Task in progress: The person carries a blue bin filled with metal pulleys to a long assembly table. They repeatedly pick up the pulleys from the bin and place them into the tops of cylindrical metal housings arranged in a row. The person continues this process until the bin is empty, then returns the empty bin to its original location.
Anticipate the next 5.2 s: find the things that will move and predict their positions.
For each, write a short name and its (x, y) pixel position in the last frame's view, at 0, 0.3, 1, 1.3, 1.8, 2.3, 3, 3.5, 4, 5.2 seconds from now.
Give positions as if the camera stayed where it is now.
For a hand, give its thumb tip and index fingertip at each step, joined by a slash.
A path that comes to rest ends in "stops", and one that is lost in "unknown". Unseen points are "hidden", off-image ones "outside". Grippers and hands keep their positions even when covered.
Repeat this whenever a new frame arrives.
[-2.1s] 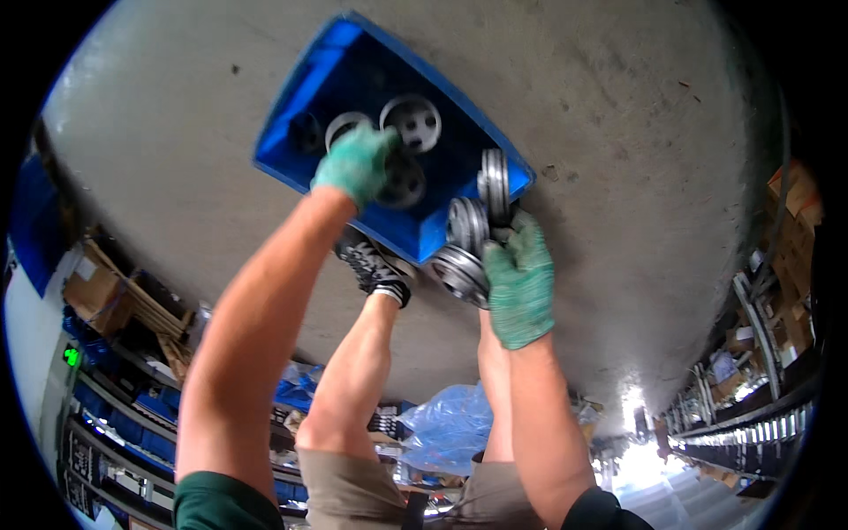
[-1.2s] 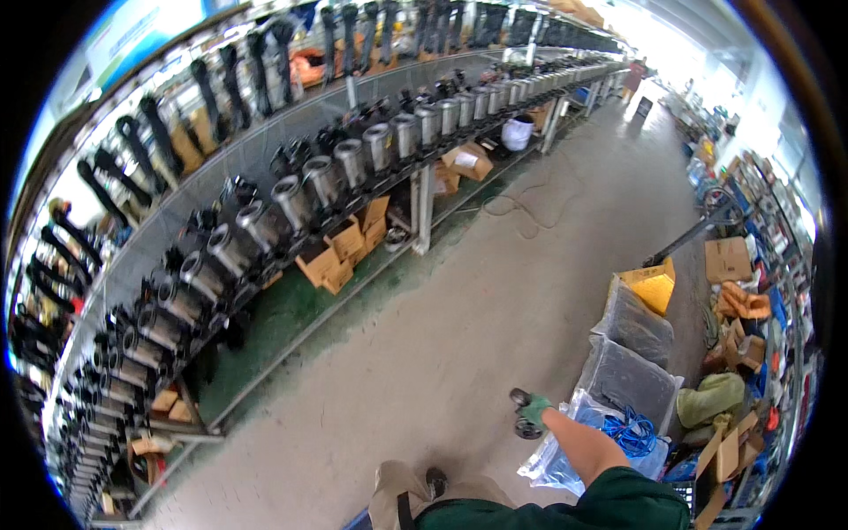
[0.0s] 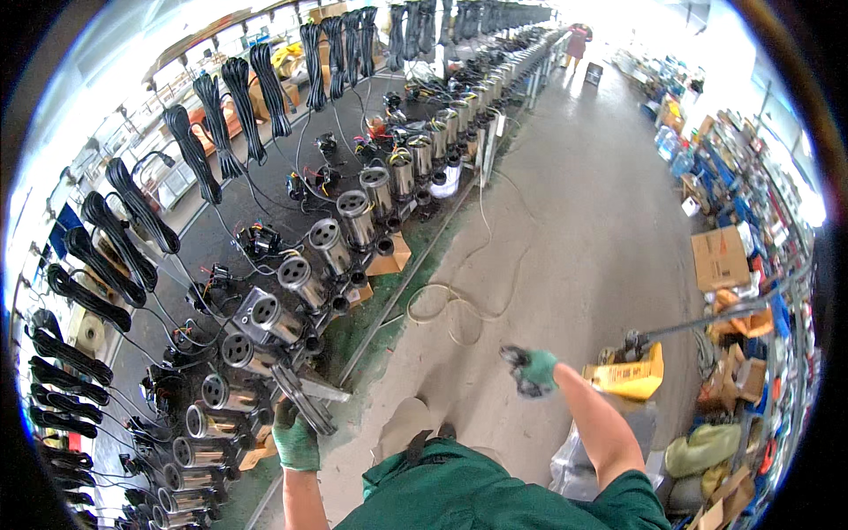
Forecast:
bunch of metal pulleys: (522, 372) (463, 220) (430, 178) (435, 153) (415, 141) stops
bunch of metal pulleys: (302, 397) (321, 331) (354, 277) (368, 255) (387, 231) (384, 234) (388, 166) (462, 114) (451, 106) (445, 120)
metal pulley: hidden hidden hidden hidden hidden hidden hidden (442, 92) (463, 89) (467, 93)
left hand: (303, 408)/(295, 395) (326, 334)/(317, 329) (364, 272)/(351, 280) (374, 251)/(360, 260) (394, 226)/(378, 235) (394, 230)/(376, 241) (397, 161)/(380, 171) (451, 113)/(442, 104) (443, 106)/(439, 104) (444, 114)/(439, 114)
right hand: (517, 377)/(505, 364) (463, 223)/(453, 220) (418, 185)/(406, 183) (432, 157)/(418, 159) (419, 150)/(413, 151) (418, 150)/(414, 151) (423, 127)/(416, 121) (460, 90)/(446, 87) (472, 95)/(468, 90) (467, 113)/(463, 112)

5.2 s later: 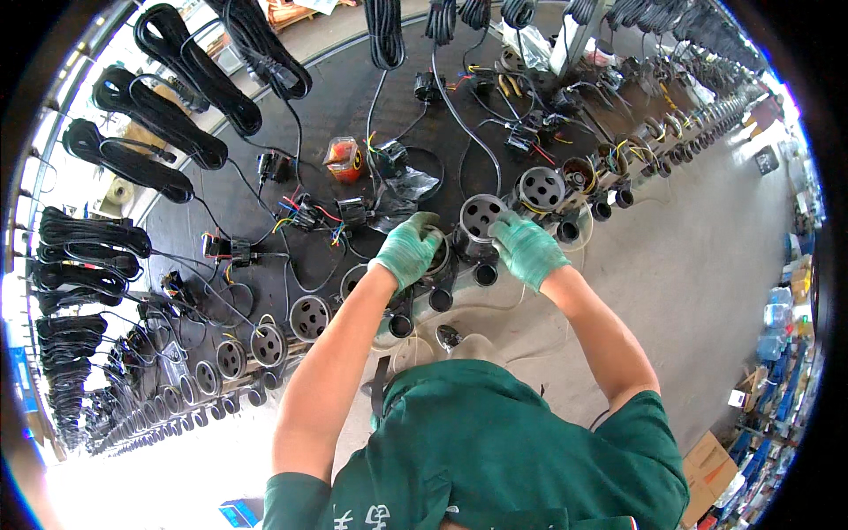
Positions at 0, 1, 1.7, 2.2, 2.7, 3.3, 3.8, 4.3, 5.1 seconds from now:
blue plastic bin: (238, 514) (238, 514) (238, 514) (238, 514) (238, 514) (237, 510) (228, 516) (196, 525) outside
bunch of metal pulleys: hidden (241, 514) (241, 514) (241, 514) (241, 514) (241, 514) (238, 517) (191, 522) outside
left hand: (436, 234)/(437, 219) (388, 525)/(390, 522) (391, 522)/(396, 518) outside outside (247, 518)/(254, 519) (240, 524)/(241, 522) outside (219, 527)/(220, 520)
right hand: (501, 242)/(495, 232) (266, 441)/(266, 438) (240, 451)/(242, 449) (215, 486)/(218, 482) (223, 506)/(227, 503) (237, 507)/(240, 503) (231, 516)/(235, 512) (188, 523)/(189, 518) outside

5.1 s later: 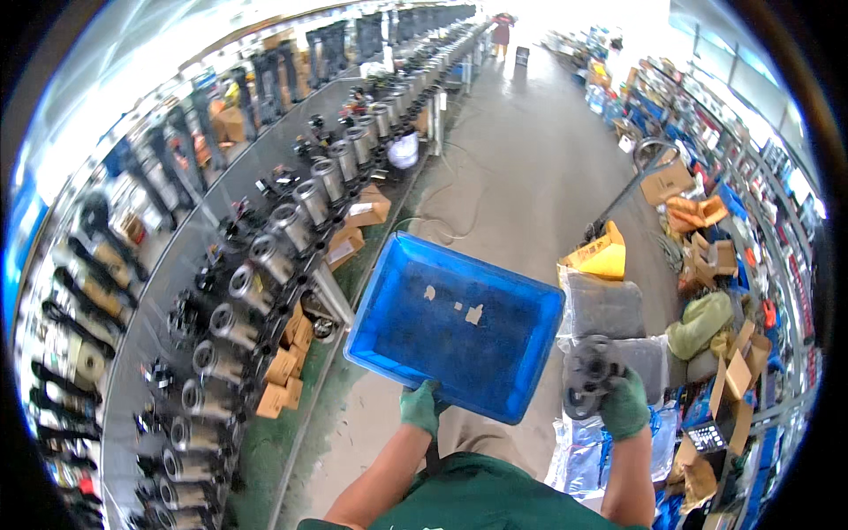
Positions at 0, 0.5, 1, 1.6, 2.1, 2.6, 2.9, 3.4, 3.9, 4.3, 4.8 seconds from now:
blue plastic bin: (453, 326) (438, 222) (478, 138) (474, 110) (460, 109) (485, 107) (491, 100) (496, 102) (500, 105) (496, 106) (489, 106)
bunch of metal pulleys: (588, 375) (590, 214) (571, 129) (523, 65) (452, 49) (419, 62) (421, 61) (417, 64) (419, 54) (430, 59) (436, 52)
left hand: (438, 380)/(428, 368) (428, 255)/(423, 252) (473, 158)/(467, 159) (481, 123)/(480, 125) (484, 121)/(482, 124) (513, 114)/(509, 122) (511, 108)/(511, 112) (511, 110)/(511, 112) (520, 114)/(517, 119) stops
right hand: (608, 379)/(594, 360) (598, 212)/(593, 211) (576, 125)/(575, 129) (529, 66)/(522, 66) (455, 52)/(449, 51) (425, 69)/(420, 67) (427, 67)/(420, 66) (422, 69)/(416, 67) (423, 59)/(419, 57) (435, 64)/(431, 63) (441, 56)/(439, 58)

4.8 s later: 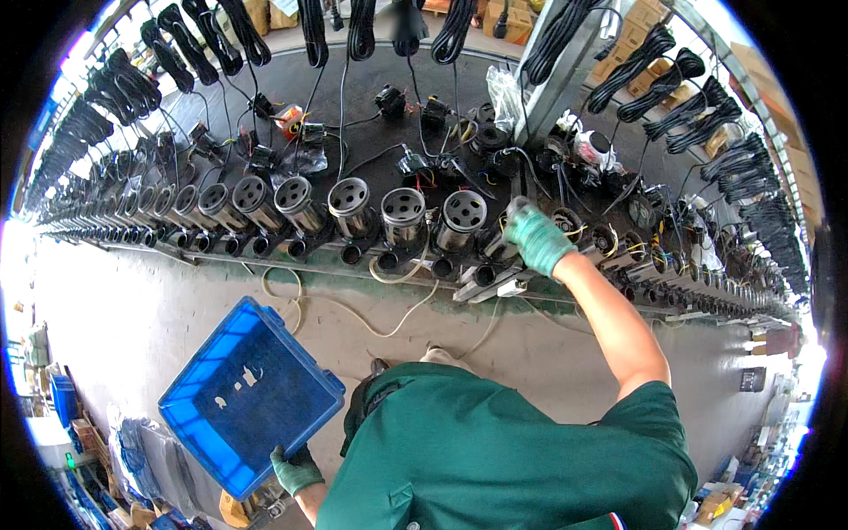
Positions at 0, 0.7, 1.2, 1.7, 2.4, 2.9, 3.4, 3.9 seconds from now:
blue plastic bin: (250, 395) (334, 256) (674, 358) (644, 514) (647, 500) (700, 488) (734, 458) (743, 455)
bunch of metal pulleys: (518, 215) (530, 228) (530, 228) hidden hidden hidden hidden hidden
left hand: (275, 447)/(280, 438) (310, 364)/(301, 341) (649, 401)/(649, 372) (585, 365)/(573, 353) (687, 362)/(683, 358) (699, 392)/(695, 387) (744, 397)/(742, 393) (723, 418)/(720, 419)
right hand: (520, 239)/(509, 235) (509, 373)/(516, 316) (656, 435)/(654, 423) (611, 516)/(609, 509) (642, 509)/(639, 502) (705, 491)/(702, 487) (738, 448)/(735, 445) (740, 461)/(738, 458)

